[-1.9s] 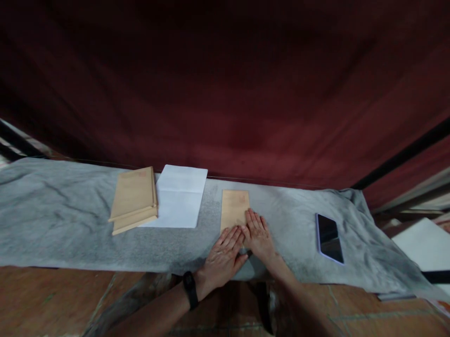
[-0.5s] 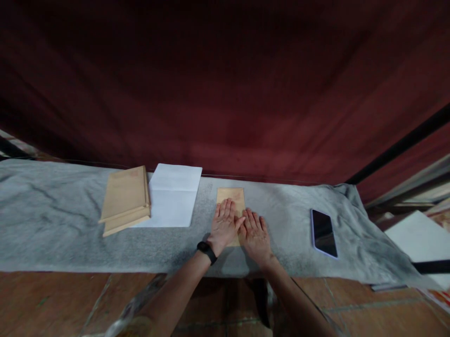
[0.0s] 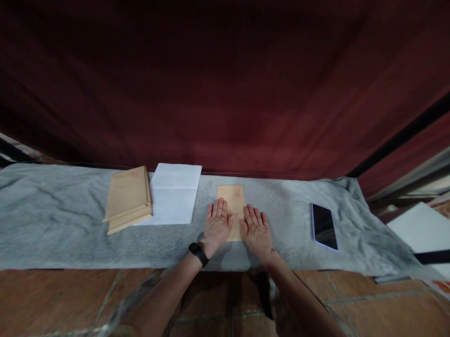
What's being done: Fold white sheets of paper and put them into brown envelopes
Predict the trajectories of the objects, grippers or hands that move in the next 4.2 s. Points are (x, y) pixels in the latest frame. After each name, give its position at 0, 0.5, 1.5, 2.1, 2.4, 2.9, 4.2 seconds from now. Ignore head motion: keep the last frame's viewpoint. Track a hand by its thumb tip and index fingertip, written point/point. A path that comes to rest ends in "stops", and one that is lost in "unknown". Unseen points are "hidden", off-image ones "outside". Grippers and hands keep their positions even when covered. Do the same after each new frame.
left hand: (231, 216)/(225, 203) (233, 234)/(238, 216) (229, 235)/(230, 219) (231, 232)/(230, 217) (235, 232)/(238, 216) (240, 215)/(242, 204) (227, 216)/(222, 202)
right hand: (244, 222)/(245, 209) (235, 232)/(233, 217) (249, 235)/(245, 219) (249, 231)/(248, 217) (240, 234)/(236, 218) (240, 233)/(240, 219) (247, 237)/(245, 218)

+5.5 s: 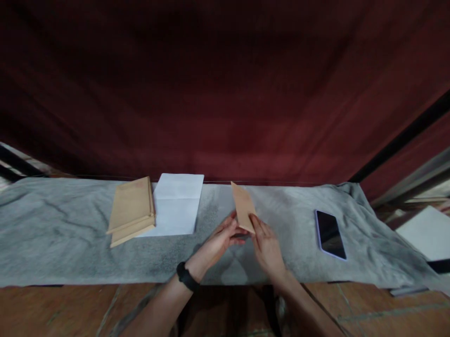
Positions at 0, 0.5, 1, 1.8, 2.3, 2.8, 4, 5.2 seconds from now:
brown envelope: (244, 208) (246, 205) (245, 211) (245, 215) (245, 215) (245, 215) (248, 214) (294, 218)
left hand: (239, 225)/(240, 213) (248, 233)/(245, 219) unknown
right hand: (254, 234)/(249, 217) (253, 226)/(245, 222) (259, 235)/(261, 224) (260, 236)/(256, 226) (250, 227)/(248, 214) (247, 215)/(249, 203) (266, 228)/(260, 225) (280, 227)/(278, 215)

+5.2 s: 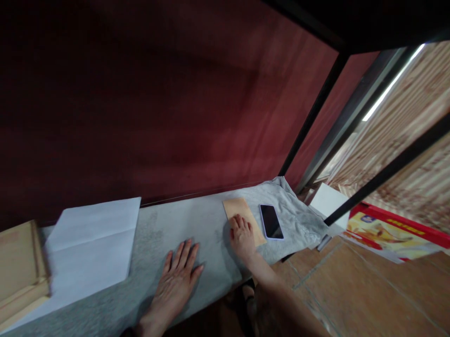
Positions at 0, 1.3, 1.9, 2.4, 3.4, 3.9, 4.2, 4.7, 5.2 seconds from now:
white sheet of paper: (90, 248) (83, 254) (128, 260) (180, 254) (184, 252) stops
left hand: (200, 267)/(197, 247) (112, 276)/(121, 268) (167, 265)/(171, 269) (207, 275)/(202, 256) (176, 272)/(168, 252) (175, 250)/(171, 234) (183, 233)/(185, 220) (175, 228)/(167, 219) (169, 228)/(161, 218)
right hand: (233, 232)/(230, 221) (212, 241)/(208, 232) (202, 241)/(199, 235) unknown

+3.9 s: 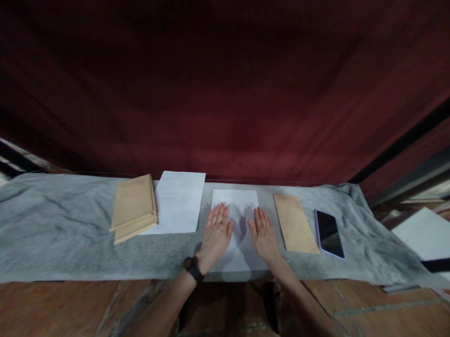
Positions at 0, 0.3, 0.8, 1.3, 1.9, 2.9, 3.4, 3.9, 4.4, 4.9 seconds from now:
left hand: (230, 223)/(227, 208) (236, 211)/(237, 200) (228, 204)/(223, 194) (224, 203)/(219, 193) (230, 207)/(231, 197) (228, 211)/(223, 200) (250, 253)/(252, 232) (247, 256)/(242, 234) (239, 241)/(240, 225) (235, 212)/(236, 202)
right hand: (250, 224)/(254, 211) (241, 205)/(239, 198) (237, 204)/(241, 195) (249, 204)/(256, 197) (235, 203)/(235, 196) (245, 208)/(251, 198) (238, 233)/(236, 218) (245, 240)/(239, 224) (244, 235)/(242, 220) (240, 212)/(240, 204)

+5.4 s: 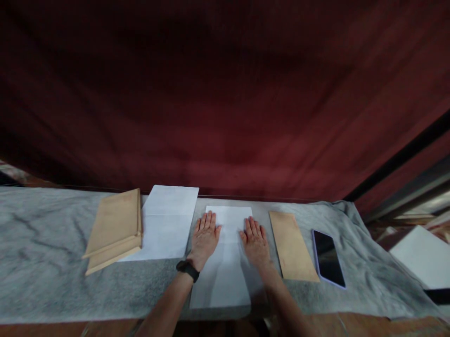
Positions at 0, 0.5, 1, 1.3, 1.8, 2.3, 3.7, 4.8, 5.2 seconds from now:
white sheet of paper: (229, 251) (229, 251) (230, 251) (229, 250) (231, 233) (230, 244) (230, 251) stops
left hand: (217, 228)/(214, 215) (219, 247)/(216, 230) (213, 245)/(215, 231) (195, 251)/(214, 234) (207, 243)/(204, 246) (204, 246)/(202, 250) (231, 256)/(232, 237) (225, 251)/(221, 234) (229, 246)/(232, 229)
right hand: (243, 234)/(246, 221) (261, 246)/(259, 239) (261, 257)/(254, 240) (258, 258)/(249, 245) (258, 243)/(255, 250) (260, 252)/(259, 238) (234, 252)/(232, 237) (248, 249)/(251, 231) (232, 240)/(232, 229)

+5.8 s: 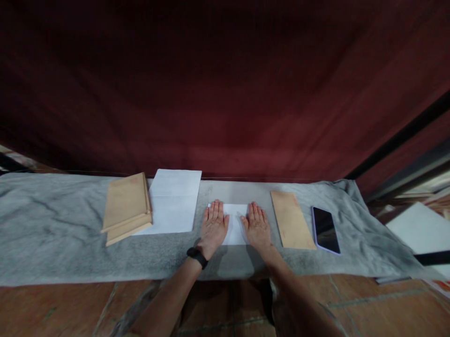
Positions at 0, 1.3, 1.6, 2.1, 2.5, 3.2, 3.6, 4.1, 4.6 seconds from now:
left hand: (226, 217)/(221, 204) (228, 235)/(223, 218) (223, 234)/(218, 218) (232, 240)/(230, 222) (240, 241)/(239, 223) (238, 223)/(237, 209) (241, 235)/(240, 219) (235, 238)/(239, 225) (225, 223)/(224, 208)
right hand: (243, 219)/(250, 206) (242, 232)/(244, 216) (248, 230)/(251, 215) (254, 228)/(257, 215) (254, 228)/(257, 215) (250, 223)/(254, 210) (243, 223)/(244, 211) (242, 218)/(245, 208) (231, 222)/(232, 210)

